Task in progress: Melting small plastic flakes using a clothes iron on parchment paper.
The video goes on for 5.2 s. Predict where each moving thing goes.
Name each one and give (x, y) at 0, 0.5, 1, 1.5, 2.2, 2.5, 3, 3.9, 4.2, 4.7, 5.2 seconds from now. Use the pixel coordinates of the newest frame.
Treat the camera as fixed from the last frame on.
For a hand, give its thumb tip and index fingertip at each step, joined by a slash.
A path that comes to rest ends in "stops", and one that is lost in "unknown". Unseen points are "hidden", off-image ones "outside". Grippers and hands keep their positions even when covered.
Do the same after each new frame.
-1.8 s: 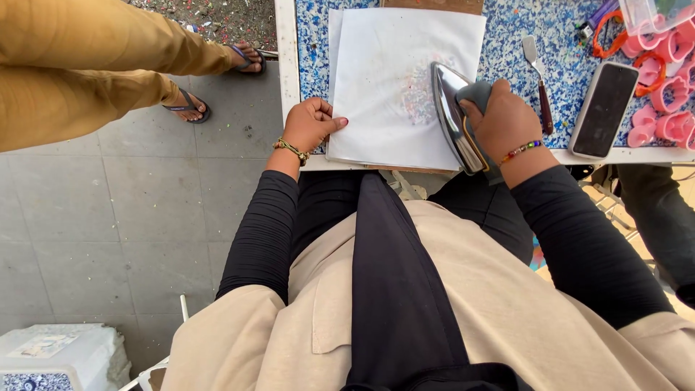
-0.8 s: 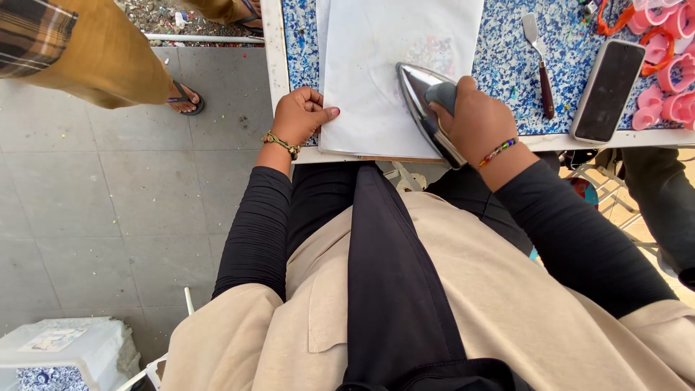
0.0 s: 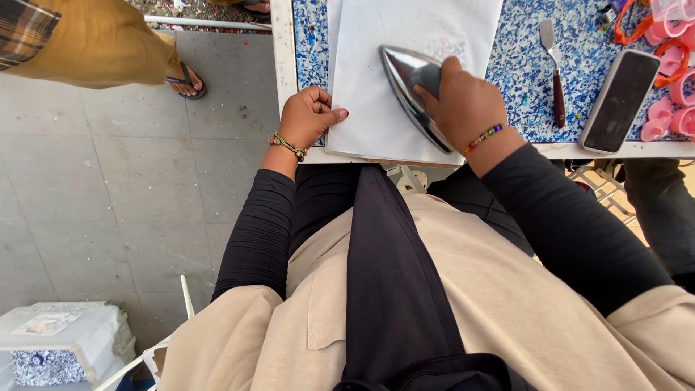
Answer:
grey and chrome clothes iron: (417, 91) (418, 53) (463, 95) (463, 108) (454, 105) (451, 99) (442, 106) (440, 95) (437, 107) (441, 71) (451, 72)
right hand: (418, 92)/(450, 83) (420, 34)/(447, 16) (464, 78)/(500, 73) (467, 91)/(500, 88) (458, 90)/(488, 86) (454, 84)/(484, 81) (445, 95)/(475, 92) (446, 87)/(476, 84) (443, 100)/(472, 96) (449, 52)/(480, 48) (459, 56)/(491, 52)

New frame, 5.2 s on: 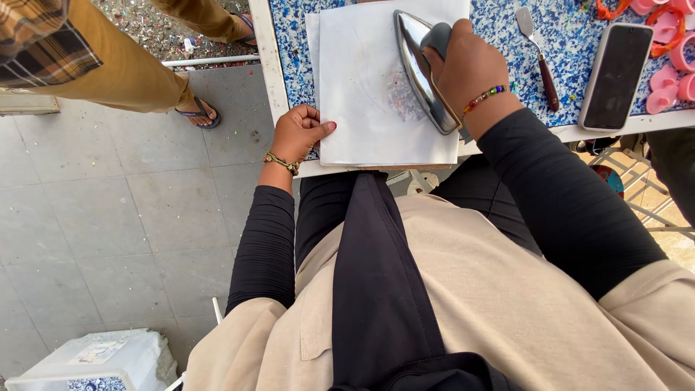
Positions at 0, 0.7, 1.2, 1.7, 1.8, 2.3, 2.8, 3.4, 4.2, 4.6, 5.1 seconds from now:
grey and chrome clothes iron: (428, 67) (465, 84) (581, 41) (558, 27) (553, 22) (545, 31) stops
folded parchment paper with plastic flakes: (388, 84) (388, 84) (388, 84) (388, 84) (388, 84) (400, 75) (392, 79) (387, 79) (387, 73) (385, 70) (394, 34)
left hand: (333, 124)/(323, 120) (330, 122)/(321, 119) (333, 118)/(326, 115) (332, 115)/(325, 115) (333, 113)/(327, 116) (381, 111)/(372, 102) (377, 126)/(372, 101) (337, 122)/(324, 112) (405, 154)/(394, 125) (424, 109)/(424, 78) (358, 72)/(375, 47)
right hand: (429, 52)/(459, 43) (466, 61)/(494, 50) (636, 33)/(658, 15) (579, 39)/(605, 30) (566, 42)/(597, 31) (480, 128)/(500, 97) (454, 102)/(445, 90) (419, 128)/(418, 103) (452, 121)/(457, 123) (461, 121)/(457, 107) (480, 96)/(481, 36)

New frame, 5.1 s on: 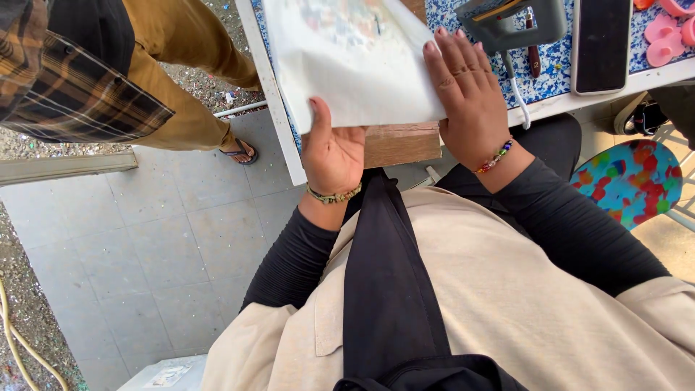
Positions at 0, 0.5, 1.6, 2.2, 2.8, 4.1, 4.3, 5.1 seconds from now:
grey and chrome clothes iron: (510, 22) (510, 22) (416, 88) (447, 90) (424, 102) (422, 88) (403, 91) (390, 105)
folded parchment paper with plastic flakes: (358, 56) (407, 78) (408, 91) stops
left hand: (315, 103)/(333, 75) (352, 148)/(338, 130) (355, 148)/(350, 139) (363, 144)/(357, 135) (346, 168)/(341, 162) (350, 169)/(346, 165) (347, 171)/(342, 167) (354, 153)/(349, 150)
right hand: (449, 101)/(429, 49) (463, 131)/(441, 105) (414, 78)/(443, 63) (410, 85)/(419, 73) (384, 100)/(395, 83) (391, 73)/(397, 67) (400, 80)/(414, 69) (388, 96)/(411, 81)

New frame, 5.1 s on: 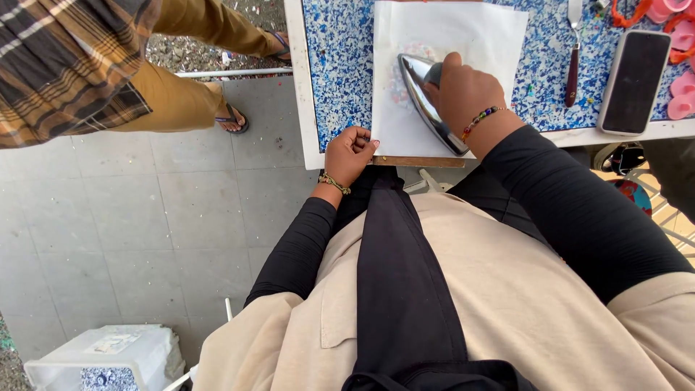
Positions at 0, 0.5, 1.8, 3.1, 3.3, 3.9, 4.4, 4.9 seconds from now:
grey and chrome clothes iron: (430, 100) (447, 94) (418, 113) (417, 92) (431, 114) (470, 82) (440, 106) (430, 104)
folded parchment paper with plastic flakes: (443, 80) (443, 80) (443, 80) (443, 80) (443, 80) (441, 91) (459, 71) (459, 71)
left hand: (377, 143)/(370, 139) (379, 141)/(374, 138) (374, 138)/(369, 139) (375, 150)/(379, 142) (381, 151)/(370, 139) (377, 133)/(367, 125) (391, 135)/(374, 120) (392, 145)/(392, 102)
right hand: (429, 89)/(455, 78) (450, 85)/(482, 69) (420, 110)/(445, 93) (410, 90)/(437, 67) (425, 110)/(453, 90) (468, 62)/(481, 49) (440, 94)/(469, 84) (430, 94)/(460, 84)

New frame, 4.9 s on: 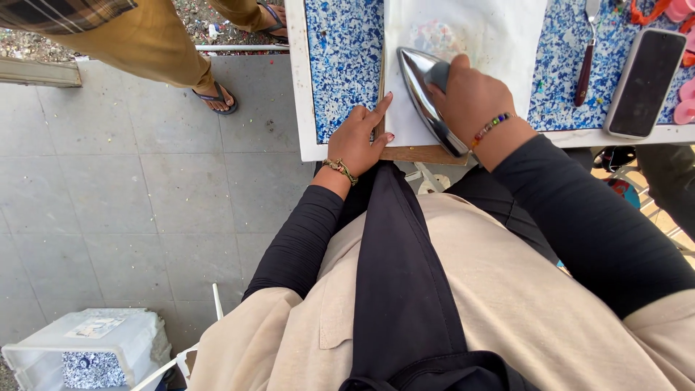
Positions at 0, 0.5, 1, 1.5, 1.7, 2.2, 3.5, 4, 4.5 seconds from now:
grey and chrome clothes iron: (430, 96) (430, 74) (443, 75) (453, 78) (451, 64) (467, 70) (610, 39) stops
folded parchment paper with plastic flakes: (460, 67) (460, 67) (460, 67) (460, 67) (460, 67) (460, 67) (460, 67) (460, 67) (453, 55)
left hand: (391, 137)/(392, 92) (393, 137)/(392, 90) (393, 139)/(393, 92) (392, 138)/(392, 91) (391, 136)/(391, 90) (392, 136)/(392, 92) (391, 132)/(395, 106) (455, 141)/(466, 113) (472, 87)/(466, 79)
right hand: (430, 84)/(461, 75) (433, 62)/(464, 50) (448, 60)/(479, 48) (456, 70)/(488, 59) (457, 50)/(491, 38) (478, 51)/(509, 41) (578, 92)/(601, 89) (511, 121)/(522, 125) (516, 110)/(533, 104)

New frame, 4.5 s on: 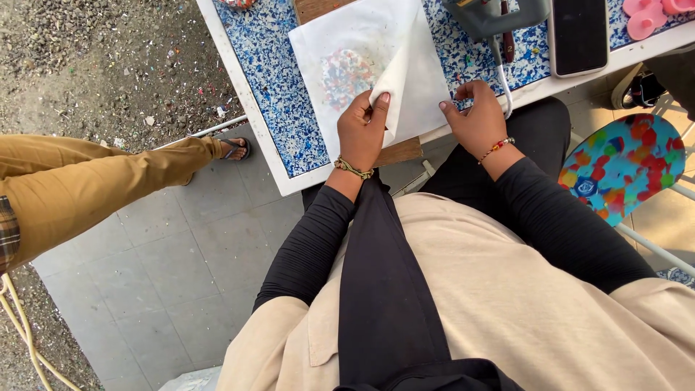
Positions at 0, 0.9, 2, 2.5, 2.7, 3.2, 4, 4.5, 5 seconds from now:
folded parchment paper with plastic flakes: (367, 74) (354, 78) (364, 78) (379, 81) (375, 77) (372, 81) (368, 84) (349, 95) (373, 95)
palette knife with wooden handle: (507, 35) (507, 35) (555, 24) (452, 96) (451, 93) (433, 82) (406, 73) (404, 69) (394, 129)
left hand: (387, 99)/(384, 92) (252, 97)/(255, 97) (354, 98)/(351, 90) (398, 112)/(393, 101) (405, 113)/(395, 107) (377, 79)/(372, 78) (375, 93)/(369, 97) (279, 111)/(275, 109) (321, 133)/(314, 119)
right hand: (445, 102)/(460, 91) (412, 143)/(414, 105) (543, 62)/(555, 54) (466, 117)/(464, 111) (453, 117)/(458, 107) (438, 101)/(437, 77) (414, 92)/(408, 54) (413, 93)/(429, 42) (409, 147)/(409, 135)

